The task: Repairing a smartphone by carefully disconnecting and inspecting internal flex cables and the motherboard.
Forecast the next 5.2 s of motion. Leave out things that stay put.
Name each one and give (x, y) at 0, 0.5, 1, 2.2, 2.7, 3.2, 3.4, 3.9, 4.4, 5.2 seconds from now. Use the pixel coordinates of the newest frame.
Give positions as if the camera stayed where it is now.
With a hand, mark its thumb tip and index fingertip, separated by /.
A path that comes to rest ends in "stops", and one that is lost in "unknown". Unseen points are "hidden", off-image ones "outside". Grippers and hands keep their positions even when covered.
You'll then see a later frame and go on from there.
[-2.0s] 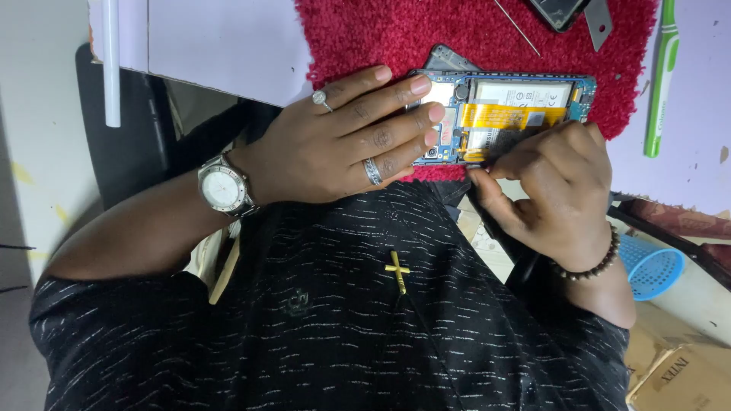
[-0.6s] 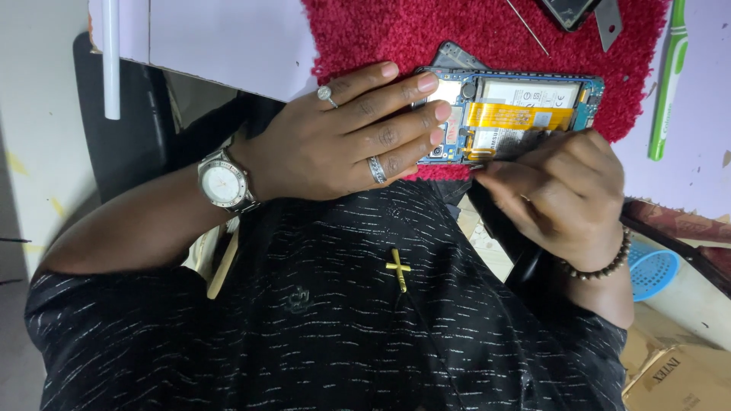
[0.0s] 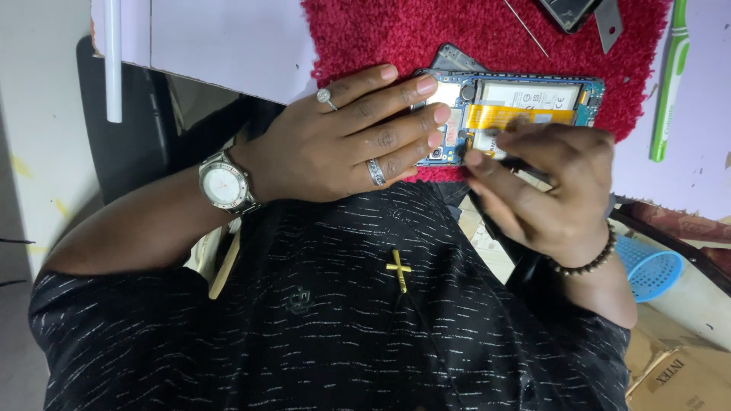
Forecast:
opened smartphone with exposed battery: (500, 120) (499, 120) (499, 122) (493, 132) (469, 139) (417, 162) (413, 139) (355, 62) (309, 17) (371, 97)
small gray plastic speaker cover: (458, 60) (458, 60) (458, 60) (458, 60) (458, 60) (458, 60) (458, 60) (458, 60) (466, 85) (542, 76)
left hand: (426, 146)/(439, 135) (426, 149)/(440, 136) (426, 151)/(440, 140) (431, 159)/(442, 126) (426, 188)/(430, 117) (428, 178)/(455, 147) (426, 152)/(433, 115) (391, 136)/outside (370, 127)/outside (377, 168)/(400, 78)
right hand: (467, 175)/(475, 151) (461, 171)/(463, 156) (487, 176)/(553, 106) (499, 181)/(567, 91) (463, 191)/(540, 107) (417, 226)/(538, 168) (516, 228)/(650, 139) (494, 170)/(524, 133) (510, 116)/(527, 81) (543, 109)/(601, 22)

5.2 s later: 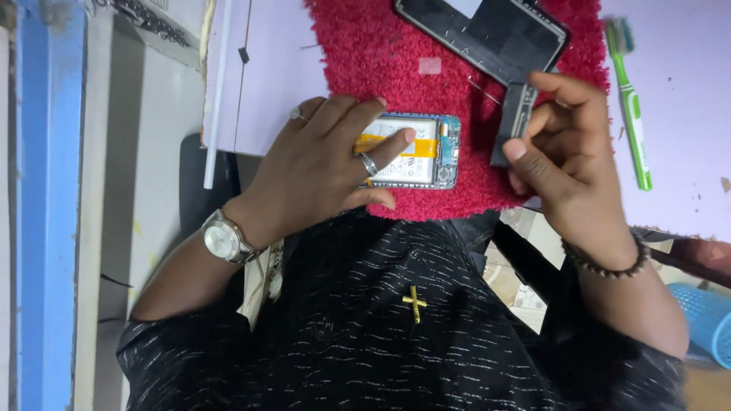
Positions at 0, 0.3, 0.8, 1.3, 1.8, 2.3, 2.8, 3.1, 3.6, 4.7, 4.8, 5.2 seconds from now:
small gray plastic speaker cover: (514, 123) (486, 136) (464, 146) (480, 136) (467, 132) (467, 134) (476, 132) (489, 153) (484, 160) (458, 141) (447, 147) (444, 147)
left hand: (392, 202)/(401, 133) (396, 211)/(405, 134) (433, 233)/(435, 155) (437, 225)/(430, 150) stops
right hand: (511, 145)/(537, 84) (487, 155)/(498, 96) (469, 167)/(469, 103) (497, 148)/(461, 137) (477, 156)/(447, 136) (475, 144)/(482, 94) (484, 145)/(510, 121) (501, 162)/(509, 188) (494, 176)/(498, 191) (468, 147)/(500, 104) (457, 155)/(473, 116) (454, 152)/(461, 111)

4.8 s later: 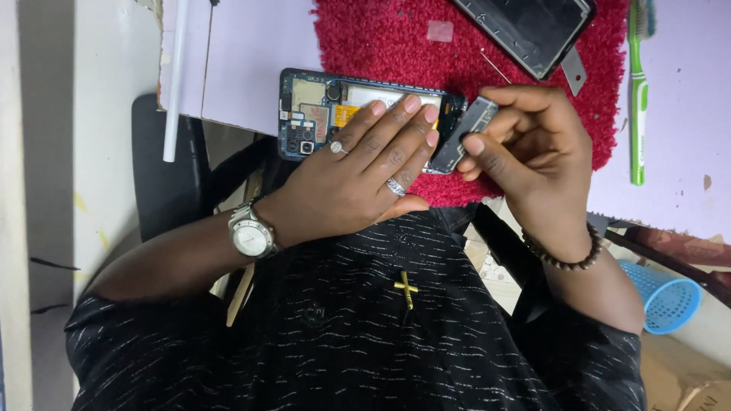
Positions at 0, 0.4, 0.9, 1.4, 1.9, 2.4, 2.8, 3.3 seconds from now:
small gray plastic speaker cover: (464, 135) (459, 134) (453, 134) (448, 135) (448, 133) (443, 140) (443, 141) (444, 174)
left hand: (434, 209)/(437, 131) (434, 209)/(438, 132) (434, 211)/(439, 132) (433, 210)/(437, 134) (432, 209)/(436, 134) (434, 210)/(437, 133) (433, 210)/(435, 137) (399, 210)/(421, 180)
right hand: (468, 142)/(490, 98) (463, 137)/(476, 91) (451, 138)/(474, 88) (444, 143)/(481, 99) (451, 136)/(469, 108) (442, 131)/(454, 120) (455, 126)/(455, 120) (472, 155)/(468, 144)

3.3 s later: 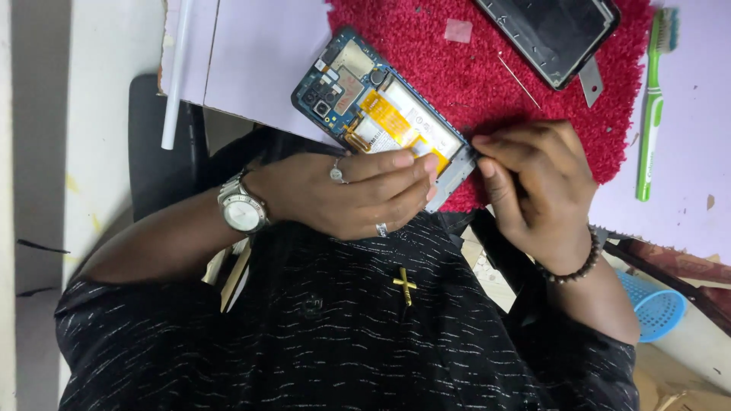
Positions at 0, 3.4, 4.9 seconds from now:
opened smartphone with exposed battery: (386, 119) (382, 103) (378, 100)
small gray plastic speaker cover: (453, 178) (464, 143) (462, 143)
green precision screwdriver: hidden (707, 22) (630, 58)
left hand: (406, 213)/(429, 183) (440, 193)/(449, 181) (435, 199)/(446, 180)
right hand: (484, 160)/(480, 148) outside (639, 50)/outside

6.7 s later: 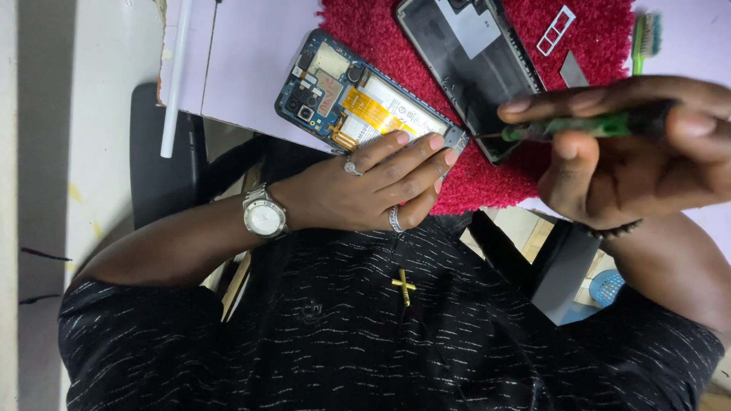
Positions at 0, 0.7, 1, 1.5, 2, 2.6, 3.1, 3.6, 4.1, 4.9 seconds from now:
green precision screwdriver: (577, 127) (537, 125) (528, 136) (533, 137) (520, 135) (531, 135) (532, 130) (561, 102) (589, 45) (584, 44)
right hand: (584, 118)/(659, 104) (512, 158)/(549, 143) (559, 141)/(534, 146) (517, 173)/(507, 148) (506, 167)/(508, 148) (482, 167)/(530, 128) (494, 159)/(534, 136) (527, 122)/(635, 18) (563, 36)/outside (555, 37)/outside

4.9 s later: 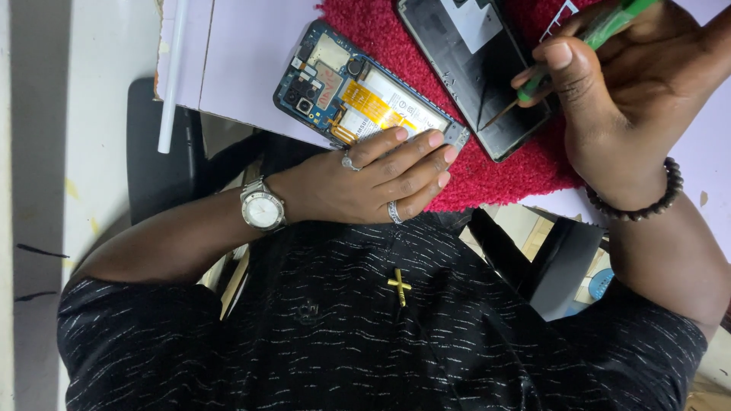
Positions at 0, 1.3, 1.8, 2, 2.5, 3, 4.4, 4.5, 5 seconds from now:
green precision screwdriver: (583, 43) (579, 47) (576, 50) (578, 49) (541, 138) (541, 117) (546, 123) stops
right hand: (555, 36)/outside (542, 47)/outside (540, 42)/outside (548, 47)/(682, 3) (521, 155)/(509, 105) (509, 140)/(491, 94) (490, 146)/(543, 88) (484, 148)/(512, 96) (476, 139)/(505, 117)

